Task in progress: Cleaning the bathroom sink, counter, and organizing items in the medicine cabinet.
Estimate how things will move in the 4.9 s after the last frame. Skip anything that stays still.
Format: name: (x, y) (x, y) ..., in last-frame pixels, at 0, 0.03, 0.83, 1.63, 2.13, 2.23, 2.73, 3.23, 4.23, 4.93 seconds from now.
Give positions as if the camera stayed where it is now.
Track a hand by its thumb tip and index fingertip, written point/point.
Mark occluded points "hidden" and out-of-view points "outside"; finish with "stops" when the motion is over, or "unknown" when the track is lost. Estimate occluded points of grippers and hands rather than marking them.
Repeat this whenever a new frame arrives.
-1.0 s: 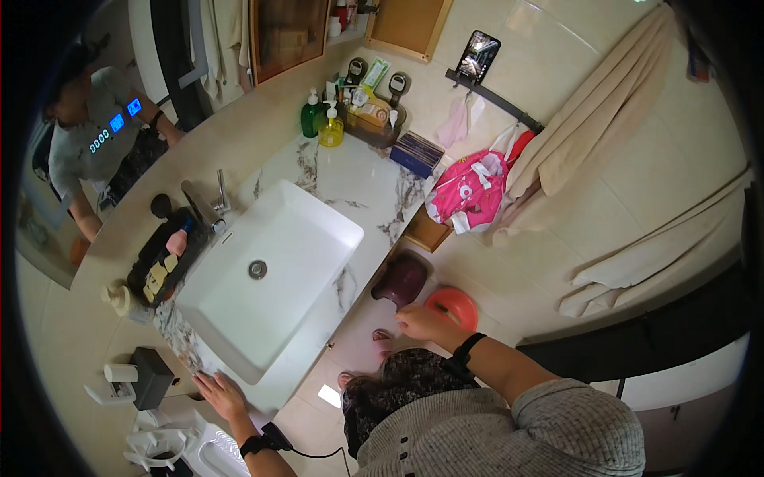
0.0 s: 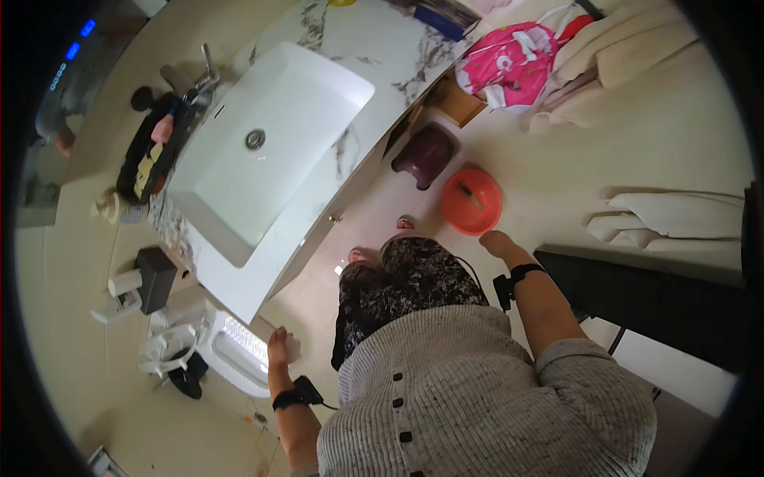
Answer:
crumpled white wipe: (292, 347) (292, 349) (376, 402) (318, 357) (267, 406) (253, 381) (227, 247) (245, 149) (229, 140) (238, 134)
left hand: (282, 326)/(286, 323) (282, 325)/(285, 322) (358, 385)/(349, 384) (297, 359)/(293, 340) (248, 413)/(246, 390) (224, 393)/(224, 366) (201, 248)/(207, 223) (220, 151)/(225, 135) (214, 141)/(219, 127) (225, 129)/(226, 123)
right hand: (480, 241)/(485, 241) (478, 239)/(483, 240) (484, 231)/(488, 232) (396, 233)/(389, 223) (377, 231)/(371, 223) (365, 227)/(360, 219) (278, 114)/(269, 104) (219, 57)/(202, 54) (230, 141)/(219, 136) (256, 112)/(249, 100)

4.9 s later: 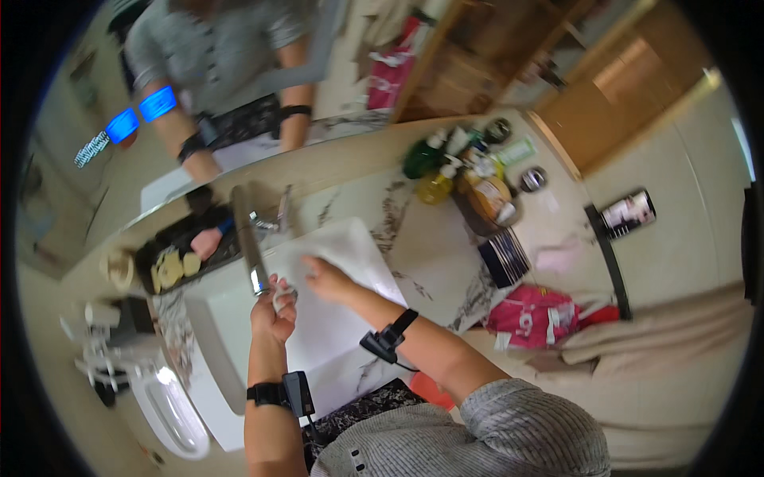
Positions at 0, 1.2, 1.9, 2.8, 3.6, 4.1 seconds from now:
crumpled white wipe: (283, 296) hidden hidden (337, 408) (345, 420) (339, 427)
red plastic basin with scrub brush: (432, 389) (432, 389) (432, 389) (432, 389) (416, 393) (351, 374)
left hand: (273, 282)/(275, 274) (226, 338)/(231, 349) (242, 347)/(246, 340) (341, 405)/(342, 399) (346, 416)/(348, 413) (345, 423)/(346, 422)
right hand: (306, 276)/(304, 253) (277, 389)/(276, 379) (283, 390)/(284, 383) (415, 416)/(416, 419) (415, 424)/(415, 423) (355, 387)/(355, 385)

